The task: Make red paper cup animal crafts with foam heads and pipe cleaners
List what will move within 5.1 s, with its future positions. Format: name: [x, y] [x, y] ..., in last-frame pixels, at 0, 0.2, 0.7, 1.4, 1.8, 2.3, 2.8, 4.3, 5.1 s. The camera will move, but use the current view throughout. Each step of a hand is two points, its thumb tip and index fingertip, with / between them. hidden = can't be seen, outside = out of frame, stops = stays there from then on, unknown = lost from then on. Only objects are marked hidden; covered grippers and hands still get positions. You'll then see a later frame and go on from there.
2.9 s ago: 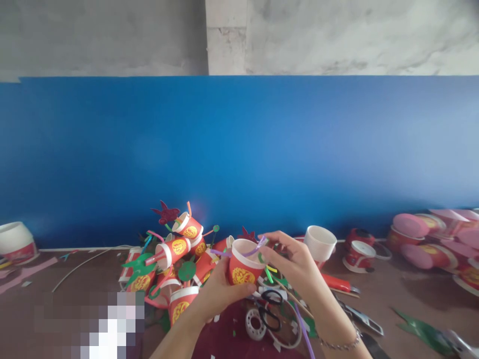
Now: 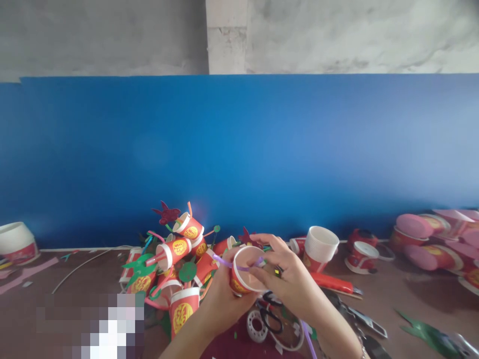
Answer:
red paper cup with purple and green straws: [246, 272] [248, 273] [249, 267] [249, 276] [246, 271] [256, 288] [255, 286] [257, 287] [239, 266]
left hand: [258, 286]/[244, 245] [261, 288]/[246, 246] [248, 283]/[244, 246] [230, 254]/[235, 245] [261, 294]/[249, 253] [276, 327]/[264, 266] [270, 321]/[263, 273] [279, 327]/[265, 261] [251, 269]/[243, 250]
right hand: [250, 265]/[247, 271] [249, 268]/[244, 272] [244, 283]/[241, 267] [249, 277]/[246, 268] [254, 262]/[249, 255] [252, 275]/[256, 288] [258, 264]/[252, 269] [260, 250]/[252, 254] [277, 232]/[267, 230]

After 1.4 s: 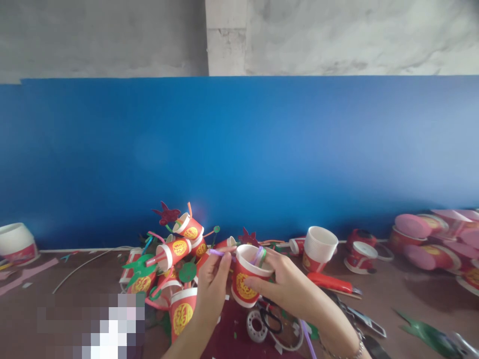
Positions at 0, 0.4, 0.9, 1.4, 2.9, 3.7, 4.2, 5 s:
red paper cup with purple and green straws: [249, 276] [246, 271] [256, 288] [255, 286] [256, 286] [239, 266] [230, 285] [237, 320]
left hand: [230, 254]/[235, 246] [261, 294]/[248, 253] [275, 326]/[264, 266] [270, 321]/[262, 273] [279, 326]/[264, 261] [251, 269]/[243, 250] [244, 289]/[237, 273] [244, 328]/[231, 298]
right hand: [248, 277]/[246, 268] [253, 262]/[249, 255] [252, 274]/[256, 288] [258, 264]/[252, 269] [260, 250]/[252, 254] [276, 232]/[266, 230] [274, 256]/[265, 258] [265, 316]/[269, 298]

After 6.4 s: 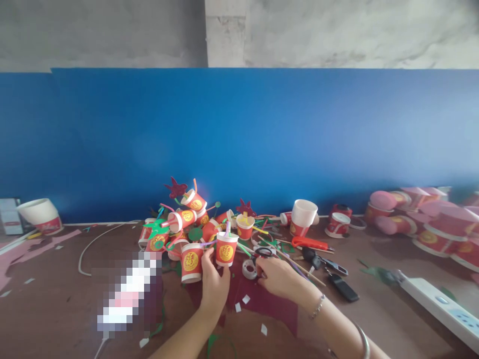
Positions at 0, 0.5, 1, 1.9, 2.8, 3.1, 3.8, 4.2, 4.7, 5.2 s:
white tape roll: [250, 269] [250, 269] [257, 265] [251, 307] [252, 303] stops
maroon felt sheet: [253, 300] [241, 289] [248, 298] [247, 315] stops
black-handled scissors: [265, 253] [265, 253] [265, 253] [265, 253] [264, 270] [263, 277] stops
left hand: [222, 262]/[213, 248] [269, 331]/[280, 311] [259, 318]/[262, 318] [238, 277]/[248, 275] [265, 331]/[259, 294] [264, 333]/[258, 291] [264, 332]/[258, 294] [255, 302]/[253, 270] [235, 265]/[235, 250] [234, 267]/[239, 260]
right hand: [266, 281]/[261, 277] [257, 271]/[247, 265] [263, 269]/[260, 269] [261, 300]/[255, 296] [259, 253]/[251, 248] [256, 252]/[251, 254] [257, 254]/[253, 250] [247, 248]/[246, 248] stops

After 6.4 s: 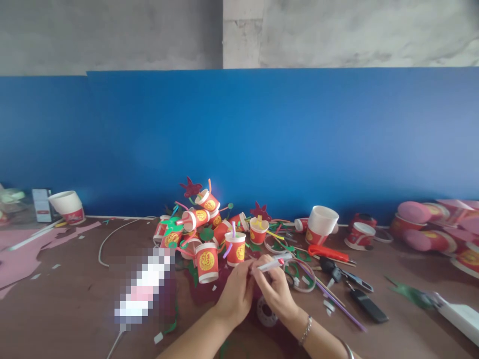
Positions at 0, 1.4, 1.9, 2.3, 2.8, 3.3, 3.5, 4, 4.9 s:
red paper cup animal with maroon head and yellow straws: [259, 230] [259, 230] [259, 230] [259, 230] [259, 230] [261, 227] [267, 232] [278, 242] [271, 255]
white marker with red tip: [274, 263] [289, 248] [288, 248] [284, 249] [295, 224] [276, 207] [286, 211] [294, 215] [288, 219]
red marker cap: [252, 270] [262, 269] [268, 267] [262, 268] stops
left hand: [255, 277]/[259, 261] [258, 273]/[269, 267] [261, 267]/[271, 262] [258, 284]/[271, 285] [256, 283]/[268, 283] [267, 252]/[270, 228] [266, 245]/[269, 223] [263, 237]/[266, 217] [254, 232]/[258, 234]
right hand: [256, 267]/[253, 274] [283, 247]/[278, 247] [281, 249]/[277, 248] [278, 250]/[273, 250] [276, 230]/[279, 221] [270, 217]/[267, 209] [277, 220]/[275, 214] [285, 219]/[288, 216] [275, 226]/[277, 216]

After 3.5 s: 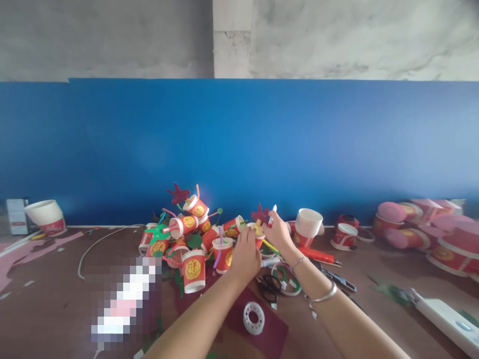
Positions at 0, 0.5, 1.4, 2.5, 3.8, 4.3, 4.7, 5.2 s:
red paper cup animal with maroon head and yellow straws: [255, 236] [265, 246] [257, 260] [259, 263] [255, 249] [255, 246] [259, 254] [256, 259]
white marker with red tip: [272, 215] [280, 218] [273, 223] [266, 223] [280, 218] [291, 220] [281, 224] [276, 225]
left hand: [254, 250]/[256, 227] [251, 242]/[253, 221] [241, 237]/[245, 239] [246, 238]/[245, 235] [238, 233]/[240, 236] [237, 230]/[238, 233] [244, 233]/[243, 236] [243, 233]/[243, 235]
right hand: [264, 225]/[263, 218] [271, 223]/[274, 220] [260, 231]/[263, 221] [254, 234]/[256, 221] [266, 225]/[269, 214] [271, 220]/[280, 214] [264, 225]/[271, 220] [262, 230]/[265, 224]

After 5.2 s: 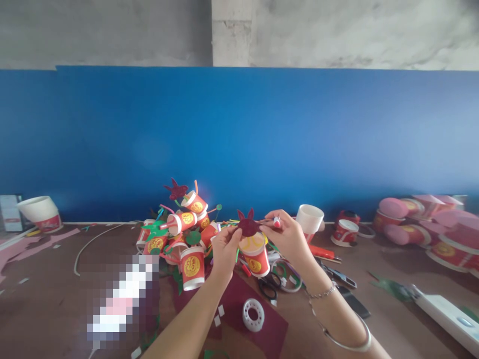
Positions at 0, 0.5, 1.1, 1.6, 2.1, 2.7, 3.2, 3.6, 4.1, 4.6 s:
red paper cup animal with maroon head and yellow straws: [255, 255] [255, 263] [253, 266] [256, 263] [257, 258] [230, 212] [222, 214] stops
white marker with red tip: [277, 221] [272, 217] [269, 218] [272, 217] [275, 218] [252, 194] [266, 215] [252, 237] [226, 225] [249, 234]
left hand: [242, 229]/[242, 232] [245, 231]/[245, 234] [242, 231]/[244, 236] [244, 231]/[246, 239] [239, 227]/[242, 223] [205, 216]/[201, 205] [256, 250]/[263, 249] [251, 270]/[259, 269] [259, 313]/[274, 315] [260, 327]/[267, 329]
right hand: [262, 226]/[265, 220] [265, 232]/[264, 225] [263, 231]/[263, 227] [264, 232]/[266, 229] [265, 229]/[268, 228] [243, 198]/[244, 196] [258, 225]/[256, 220] [246, 267]/[238, 254] [225, 249]/[216, 234] [243, 250]/[236, 238]

